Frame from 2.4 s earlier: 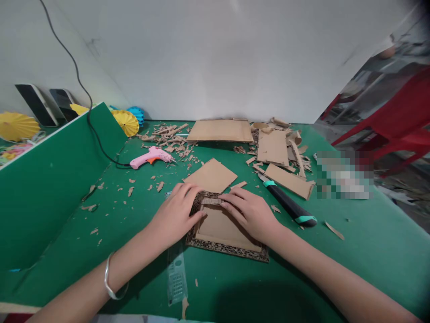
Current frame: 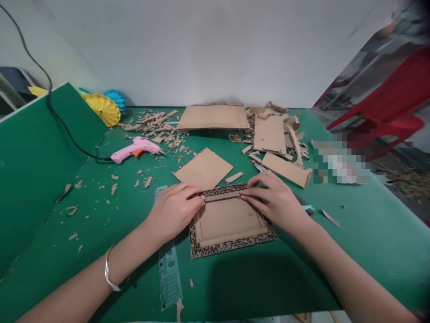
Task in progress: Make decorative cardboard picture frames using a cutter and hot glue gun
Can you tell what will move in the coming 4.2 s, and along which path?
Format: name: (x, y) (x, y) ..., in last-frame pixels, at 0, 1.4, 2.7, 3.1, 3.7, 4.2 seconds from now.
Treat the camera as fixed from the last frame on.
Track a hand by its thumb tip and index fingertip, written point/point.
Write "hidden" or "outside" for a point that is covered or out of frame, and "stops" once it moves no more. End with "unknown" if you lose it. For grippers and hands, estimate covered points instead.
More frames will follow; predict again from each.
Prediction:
cardboard picture frame: (230, 221) (229, 218) (208, 192) (184, 179) (170, 172) (183, 173)
corrugated cardboard strip: (222, 196) (219, 194) (256, 189) (235, 183) (223, 170) (241, 165)
pink hot glue gun: (138, 148) (138, 148) (145, 126) (160, 129) (157, 128) (152, 129)
left hand: (201, 200)/(202, 204) (206, 199)/(207, 201) (145, 145)/(130, 144) (153, 149)/(138, 133) (149, 144)/(141, 136) (142, 145)/(137, 136)
right hand: (244, 195)/(239, 196) (239, 195)/(234, 192) (234, 194)/(252, 190) (211, 187)/(229, 181) (198, 179)/(214, 174) (213, 175)/(229, 174)

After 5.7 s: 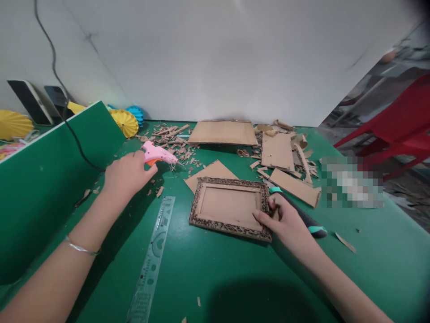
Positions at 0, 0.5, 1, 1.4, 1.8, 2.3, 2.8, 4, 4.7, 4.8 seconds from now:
cardboard picture frame: (230, 208) (233, 214) (232, 213) (231, 216) (230, 217) (228, 219) (225, 218) (227, 221) (232, 221) (232, 222)
corrugated cardboard strip: (275, 210) (250, 204) (224, 188) (228, 206) (222, 199) (218, 199) (219, 199) (223, 200) (228, 201) (228, 201)
left hand: (156, 164)/(142, 163) (186, 182)/(182, 176) (207, 199)/(202, 189) (207, 207)/(205, 186) (210, 209)/(207, 189) (211, 209)/(208, 190) (208, 200)/(206, 189) (209, 203)/(205, 191) (211, 203)/(208, 189) (211, 204)/(208, 189)
right hand: (254, 209)/(272, 213) (267, 199)/(266, 206) (236, 187)/(233, 183) (252, 208)/(240, 203) (242, 205)/(232, 198) (237, 202)/(229, 198) (237, 203)/(229, 198) (240, 203)/(236, 203) (253, 201)/(251, 202) (254, 203)/(250, 204)

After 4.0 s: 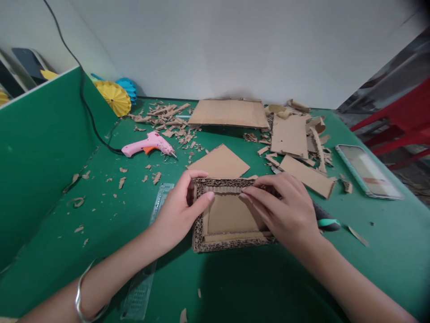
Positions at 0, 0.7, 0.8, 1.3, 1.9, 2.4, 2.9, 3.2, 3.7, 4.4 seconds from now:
cardboard picture frame: (234, 214) (239, 215) (239, 216) (238, 215) (236, 208) (233, 215) (236, 220) (234, 222) (233, 228) (213, 239)
corrugated cardboard strip: (228, 189) (234, 191) (234, 191) (234, 191) (237, 187) (235, 192) (236, 198) (234, 200) (233, 203) (219, 206)
left hand: (212, 193)/(207, 179) (214, 193)/(211, 177) (214, 194)/(211, 177) (212, 193)/(211, 180) (208, 187)/(204, 176) (212, 192)/(204, 182) (216, 196)/(205, 186) (216, 197)/(205, 189) (218, 197)/(204, 194) (207, 208)/(207, 198)
right hand: (248, 194)/(244, 193) (264, 192)/(261, 193) (265, 194)/(259, 195) (264, 195)/(259, 197) (271, 190)/(272, 163) (261, 194)/(256, 179) (259, 197)/(255, 187) (253, 200)/(254, 190) (248, 198)/(253, 192) (240, 173)/(244, 158)

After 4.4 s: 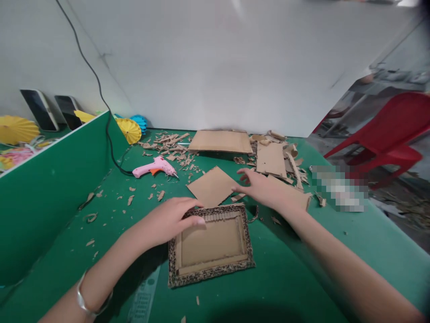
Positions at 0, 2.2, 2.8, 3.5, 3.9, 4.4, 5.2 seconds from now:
cardboard picture frame: (210, 244) (201, 195) (205, 204) (211, 230) stops
corrugated cardboard strip: (215, 216) (207, 176) (200, 178) (210, 201) stops
square cardboard sheet: (214, 187) (260, 224) (246, 252) stops
thin curled cardboard strip: hidden hidden (246, 164) (234, 216) (236, 213) (230, 216) (232, 218)
left hand: (205, 218)/(205, 211) (203, 177)/(190, 180) (194, 178)/(184, 189) (230, 220)/(229, 227) (222, 222)/(230, 219) (225, 229)/(229, 224) (221, 239)/(226, 228)
right hand: (232, 190)/(235, 178) (264, 199)/(264, 202) (250, 170)/(250, 174) (238, 210)/(238, 208) (237, 218)/(240, 221) (235, 221)/(232, 221) (239, 220)/(236, 225)

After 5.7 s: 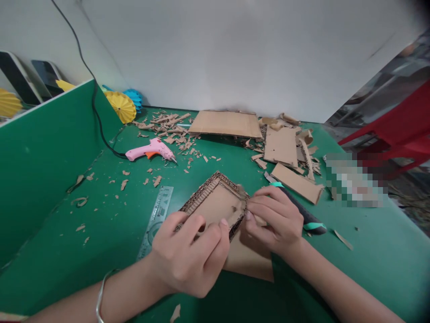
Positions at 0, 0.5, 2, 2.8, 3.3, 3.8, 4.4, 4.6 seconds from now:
thin curled cardboard strip: (236, 215) (227, 209) (231, 214) (237, 212) (236, 213) (231, 209) (235, 213) (235, 212)
left hand: (221, 234)/(226, 229) (216, 212)/(218, 216) (227, 224)/(231, 227) (235, 220)/(231, 226) (230, 221)/(231, 223) (226, 206)/(227, 230) (229, 222)/(234, 212) (227, 222)/(232, 211)
right hand: (250, 208)/(246, 214) (276, 181)/(274, 190) (237, 219)/(233, 217) (248, 210)/(247, 215) (249, 219)/(245, 218) (274, 183)/(276, 201) (240, 218)/(234, 218) (239, 216)/(234, 223)

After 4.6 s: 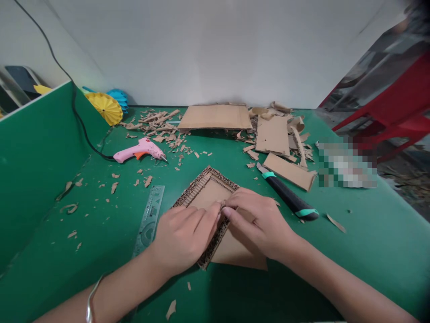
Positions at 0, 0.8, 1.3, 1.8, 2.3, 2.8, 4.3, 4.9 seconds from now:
left hand: (215, 216)/(220, 205) (215, 202)/(223, 216) (214, 216)/(220, 203) (214, 215)/(224, 199) (211, 211)/(215, 202) (212, 213)/(221, 197) (213, 211)/(218, 206) (216, 216)/(227, 205)
right hand: (226, 210)/(222, 218) (236, 196)/(234, 207) (221, 210)/(216, 215) (226, 206)/(219, 213) (228, 203)/(230, 216) (220, 208)/(217, 211) (225, 208)/(220, 213) (227, 202)/(224, 206)

